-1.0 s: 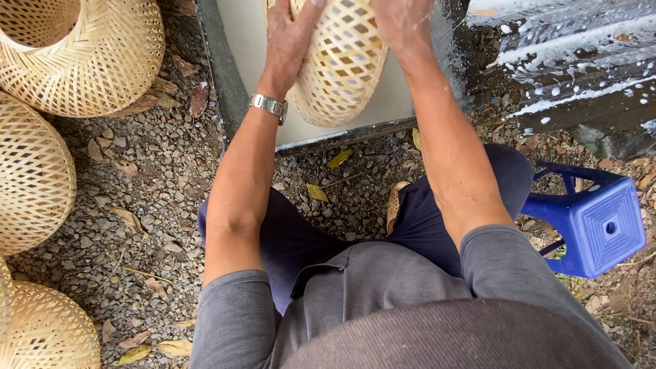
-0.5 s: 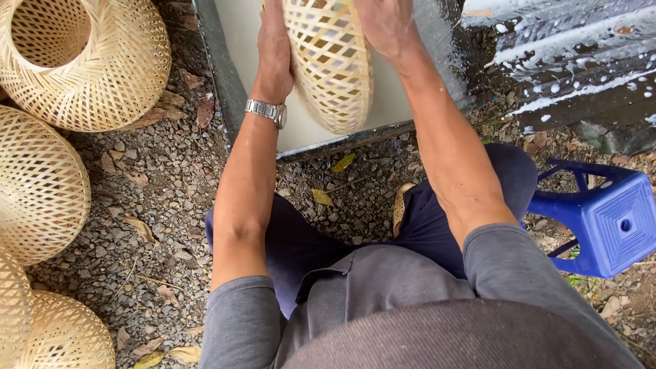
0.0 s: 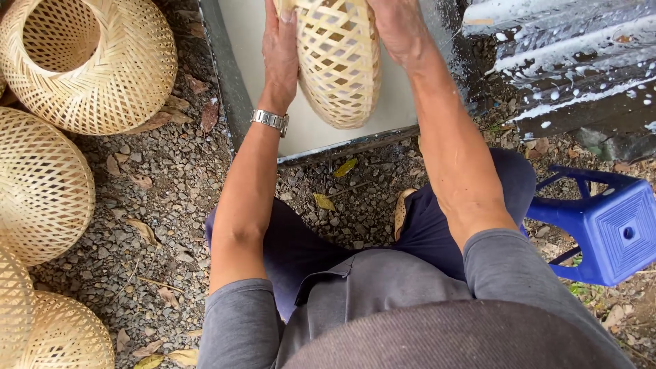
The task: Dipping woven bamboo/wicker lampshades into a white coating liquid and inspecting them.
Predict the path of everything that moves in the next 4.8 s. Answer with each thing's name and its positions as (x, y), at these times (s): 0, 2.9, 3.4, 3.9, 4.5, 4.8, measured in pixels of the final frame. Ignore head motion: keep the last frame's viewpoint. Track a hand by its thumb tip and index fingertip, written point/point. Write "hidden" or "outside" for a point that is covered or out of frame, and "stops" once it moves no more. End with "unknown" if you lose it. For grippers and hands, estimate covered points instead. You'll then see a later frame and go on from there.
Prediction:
woven bamboo lampshade: (338, 51) (327, 68) (328, 54) (314, 65) (325, 63) (323, 68)
left hand: (291, 12)/outside (280, 26)/(286, 14) (285, 27)/(287, 26) (248, 19)/(278, 14) (273, 27)/(297, 12) (266, 21)/(294, 10)
right hand: outside (327, 18)/(328, 15) unknown

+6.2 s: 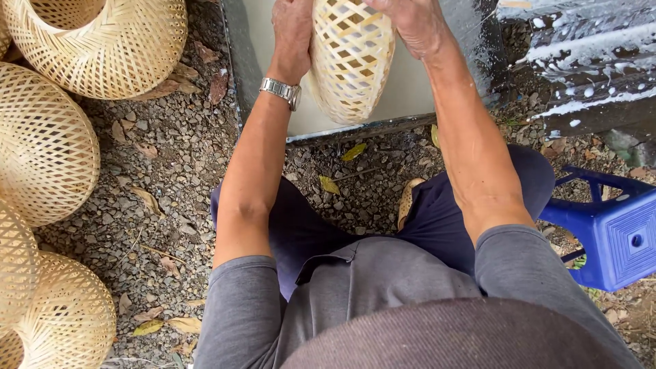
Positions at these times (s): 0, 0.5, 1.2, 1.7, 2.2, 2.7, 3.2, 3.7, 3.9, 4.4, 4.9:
woven bamboo lampshade: (351, 51) (347, 52) (339, 10) outside outside outside outside outside outside (366, 4) outside
left hand: outside outside outside outside outside (394, 9)/outside (387, 47)/(379, 4) (375, 40)/(386, 3) (383, 51)/(388, 7) (361, 3)/outside outside
right hand: (365, 8)/(360, 1) (372, 2)/(375, 5) outside outside outside outside outside outside outside outside outside

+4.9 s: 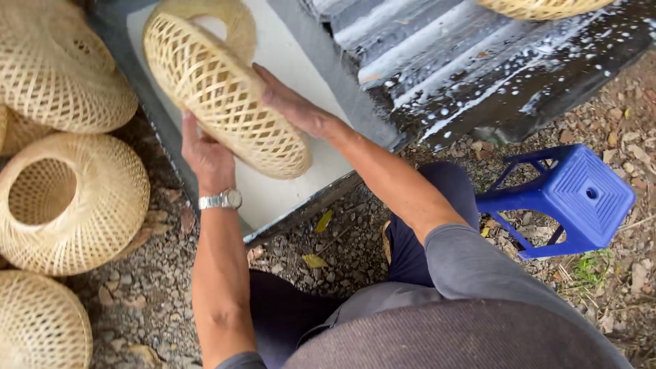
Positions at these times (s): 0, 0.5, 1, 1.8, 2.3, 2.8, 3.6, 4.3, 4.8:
woven bamboo lampshade: (226, 97) (185, 56) (225, 76) outside outside outside outside stops
woven bamboo lampshade: (543, 7) (543, 7) outside outside (475, 39) stops
left hand: (184, 115)/(195, 97) (146, 107)/(152, 75) (204, 94)/(195, 75) outside outside outside (352, 46)/(282, 13) outside/(605, 110) outside
right hand: (266, 100)/(251, 62) (217, 95)/(201, 5) unknown

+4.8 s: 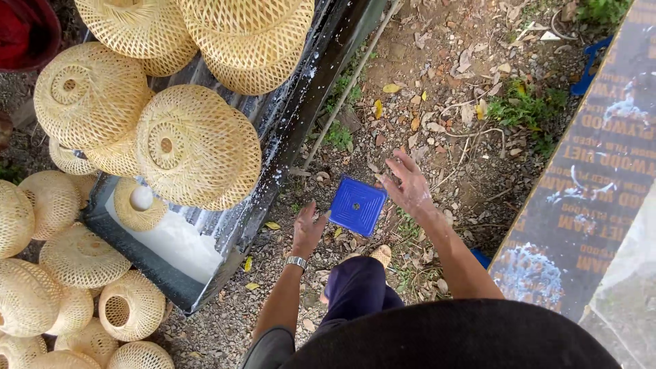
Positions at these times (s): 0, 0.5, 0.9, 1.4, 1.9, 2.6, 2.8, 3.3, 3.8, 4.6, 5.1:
woven bamboo lampshade: (246, 12) (246, 12) (246, 12) (246, 12) outside outside outside outside outside outside outside
left hand: (326, 214)/(312, 201) (318, 188)/(301, 184) (310, 141)/(304, 143) (263, 44)/(253, 50) outside outside outside outside outside outside unknown
right hand: (384, 179)/(386, 161) (409, 115)/(407, 92) (417, 41)/(412, 22) outside outside outside outside outside outside outside outside

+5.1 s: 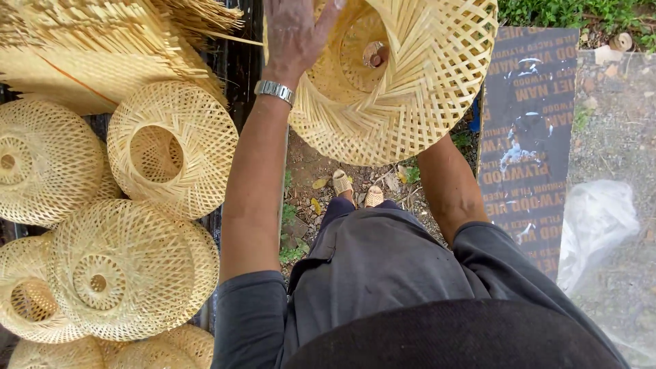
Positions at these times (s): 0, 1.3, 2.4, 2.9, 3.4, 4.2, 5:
woven bamboo lampshade: (379, 59) (451, 40) (625, 120) (636, 94) (636, 94) hidden hidden
woven bamboo lampshade: (171, 149) (171, 149) (171, 149) (171, 149) (171, 149) (204, 163) (234, 118)
right hand: (418, 44)/(395, 45) (444, 30)/(483, 14) (653, 65)/outside (528, 121)/(533, 130) (497, 60)/(504, 69) (347, 57)/(352, 44) (260, 49)/(254, 50)

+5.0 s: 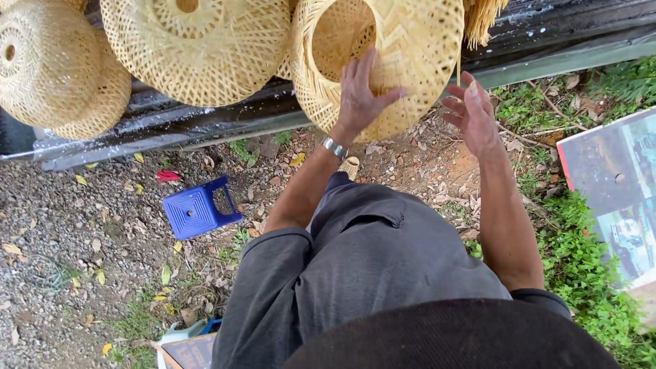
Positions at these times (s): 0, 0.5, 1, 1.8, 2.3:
woven bamboo lampshade: (376, 53) (373, 70) (373, 38) (421, 26) (455, 34)
left hand: (404, 96)/(370, 47) (353, 49)/(339, 29) (264, 118)/(237, 126) (319, 65)/(325, 47) (322, 66)/(328, 40)
right hand: (472, 89)/(465, 75) (387, 115)/(437, 48) (398, 71)/(458, 19) (508, 83)/(527, 34) (548, 64)/(592, 31)

